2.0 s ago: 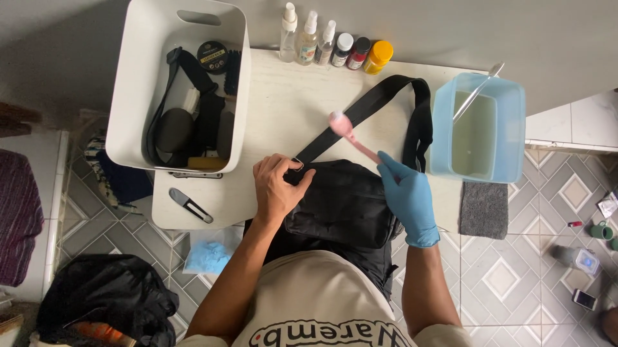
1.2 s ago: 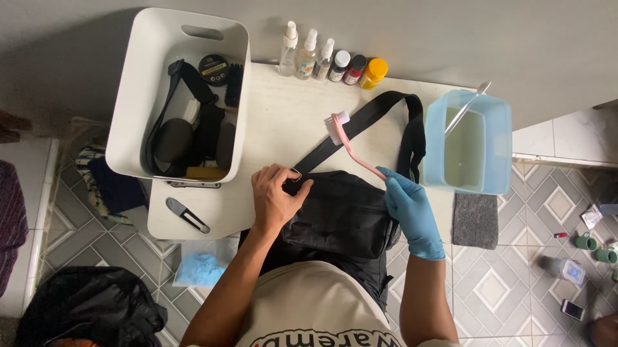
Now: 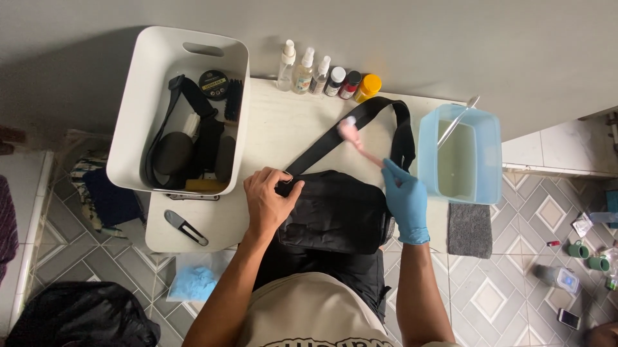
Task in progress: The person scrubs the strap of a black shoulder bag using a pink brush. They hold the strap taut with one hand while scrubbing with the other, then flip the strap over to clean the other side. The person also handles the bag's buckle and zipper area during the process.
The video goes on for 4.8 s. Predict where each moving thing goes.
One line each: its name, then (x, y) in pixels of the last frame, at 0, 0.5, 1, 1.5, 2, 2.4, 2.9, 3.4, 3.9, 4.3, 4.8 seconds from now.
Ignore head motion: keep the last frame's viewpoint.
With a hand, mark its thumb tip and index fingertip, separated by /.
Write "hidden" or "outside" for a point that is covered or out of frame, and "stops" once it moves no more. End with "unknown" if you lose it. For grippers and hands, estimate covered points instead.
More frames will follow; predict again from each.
pink long-handled brush: (366, 153) (351, 158) (380, 143) (364, 147) (360, 148) (356, 149) (356, 152) (354, 151) (344, 152) (340, 174) (353, 158)
left hand: (301, 183)/(290, 181) (302, 183)/(290, 183) (300, 183)/(289, 183) (325, 129)/(327, 112) (317, 127)/(315, 105) (289, 148)/(279, 125) (307, 144)/(274, 123) (294, 240)/(264, 203) (271, 253)/(283, 237) (312, 193)/(304, 175) (310, 193)/(305, 176)
right hand: (385, 174)/(386, 163) (371, 174)/(372, 163) (389, 172)/(395, 157) (365, 179)/(373, 159) (364, 181)/(371, 162) (363, 183)/(369, 165) (364, 183)/(368, 164) (364, 183)/(368, 164) (357, 187)/(361, 168) (362, 197)/(359, 183) (377, 180)/(376, 168)

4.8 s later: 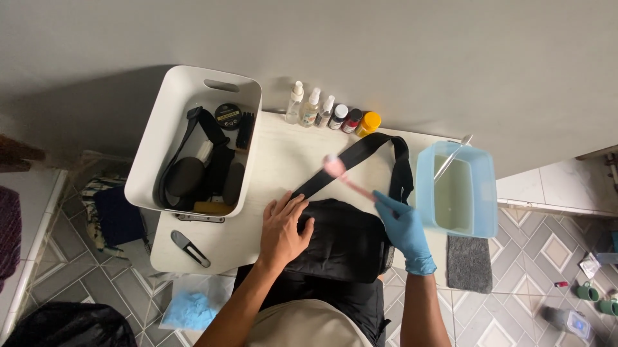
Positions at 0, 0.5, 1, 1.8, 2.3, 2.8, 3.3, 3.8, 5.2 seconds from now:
pink long-handled brush: (354, 186) (382, 173) (376, 181) (355, 183) (378, 167) (357, 177) (345, 180) (376, 166) (338, 188)
right hand: (377, 208)/(376, 197) (395, 196)/(395, 183) (385, 205)/(384, 186) (365, 195)/(363, 187) (390, 179)/(383, 185) (369, 188)/(363, 180) (359, 194)/(355, 184) (386, 179)/(382, 170) (352, 197)/(349, 190)

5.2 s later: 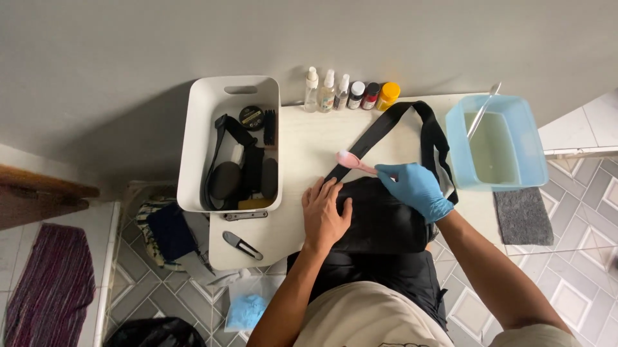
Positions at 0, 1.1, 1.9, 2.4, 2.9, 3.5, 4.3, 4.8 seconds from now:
pink long-handled brush: (367, 169) (392, 150) (365, 168) (358, 176) (390, 148) (402, 141) (366, 175) (424, 155)
left hand: (351, 199)/(343, 185) (349, 201)/(342, 186) (353, 200)/(338, 188) (352, 201)/(334, 200) (350, 201)/(333, 202) (350, 203)/(334, 205) (350, 205)/(332, 205) (349, 202)/(333, 195)
right hand: (383, 175)/(377, 169) (401, 158)/(400, 157) (376, 177)/(375, 175) (370, 183)/(368, 178) (399, 158)/(398, 158) (410, 152)/(410, 144) (378, 178)/(376, 175) (432, 174)/(428, 161)

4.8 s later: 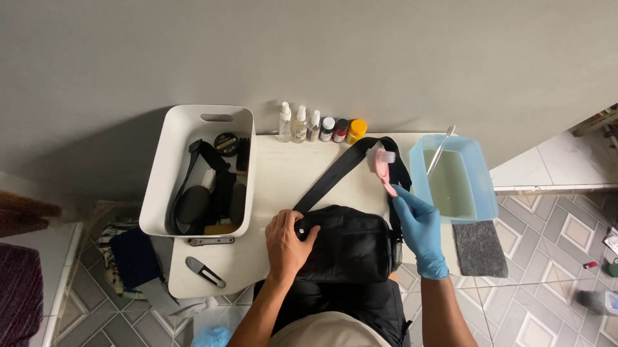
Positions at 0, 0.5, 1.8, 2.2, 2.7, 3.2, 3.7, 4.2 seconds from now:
pink long-handled brush: (388, 184) (393, 203) (396, 202) (396, 207) (396, 203) (397, 203) (401, 198) (339, 190)
left hand: (318, 228)/(302, 222) (322, 196)/(315, 185) (307, 178)/(313, 175) (311, 179)/(311, 175) (299, 188)/(313, 184) (299, 186)/(301, 176) (303, 193)/(303, 170) (303, 201)/(305, 182)
right hand: (396, 202)/(392, 190) (401, 221)/(398, 214) (398, 224)/(398, 216) (401, 227)/(400, 218) (398, 224)/(397, 215) (398, 222)/(397, 213) (403, 219)/(402, 209) (354, 204)/(348, 189)

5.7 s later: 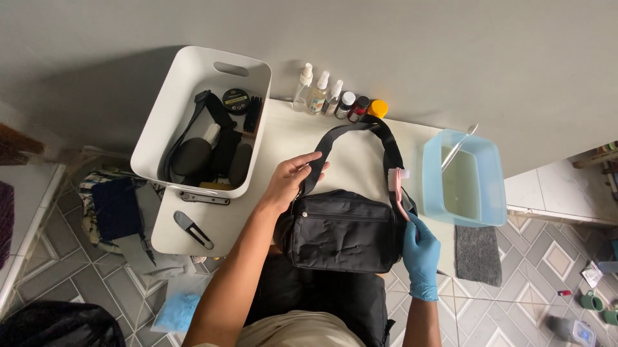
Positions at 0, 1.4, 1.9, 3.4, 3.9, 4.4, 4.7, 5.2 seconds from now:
pink long-handled brush: (400, 202) (404, 200) (406, 202) (403, 206) (424, 193) (408, 161) (409, 158) (405, 151)
black shoulder bag: (342, 230) (348, 226) (349, 227) (345, 233) (347, 232) (347, 231) (347, 236) (339, 244)
left hand: (311, 169)/(320, 154) (321, 169)/(327, 162) (342, 210)/(348, 198) (308, 223)/(298, 210) (308, 221)/(300, 200) (306, 220)/(305, 201) (304, 228)/(306, 212) (301, 224)/(306, 213)
right hand: (410, 226)/(407, 215) (411, 225)/(409, 215) (412, 225)/(409, 215) (411, 228)/(409, 218) (422, 216)/(426, 199) (409, 181)/(409, 169) (414, 177)/(411, 166) (409, 170)/(409, 157)

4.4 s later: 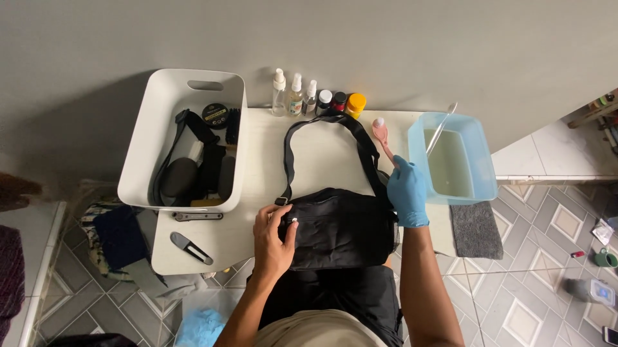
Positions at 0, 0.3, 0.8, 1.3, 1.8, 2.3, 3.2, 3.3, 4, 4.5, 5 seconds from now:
black shoulder bag: (338, 228) (338, 233) (332, 242) (325, 231) (336, 217) (329, 206) (349, 222) (350, 223) (344, 231) (342, 258) (341, 279)
left hand: (297, 223)/(293, 205) (296, 231)/(295, 215) (291, 228)/(295, 216) (306, 229)/(311, 220) (325, 231)/(330, 235) (314, 230)/(326, 230) (335, 245)/(336, 247) (337, 245)/(338, 248) (343, 268)/(333, 247) (332, 248)/(358, 229) (359, 261)/(335, 256)
right hand: (395, 170)/(393, 158) (398, 166)/(393, 155) (393, 159)/(391, 146) (347, 224)/(344, 209) (352, 241)/(357, 229) (334, 239)/(330, 228) (355, 255)/(353, 248) (357, 255)/(353, 246) (353, 265)/(351, 256) (359, 252)/(357, 249) (364, 256)/(362, 257)

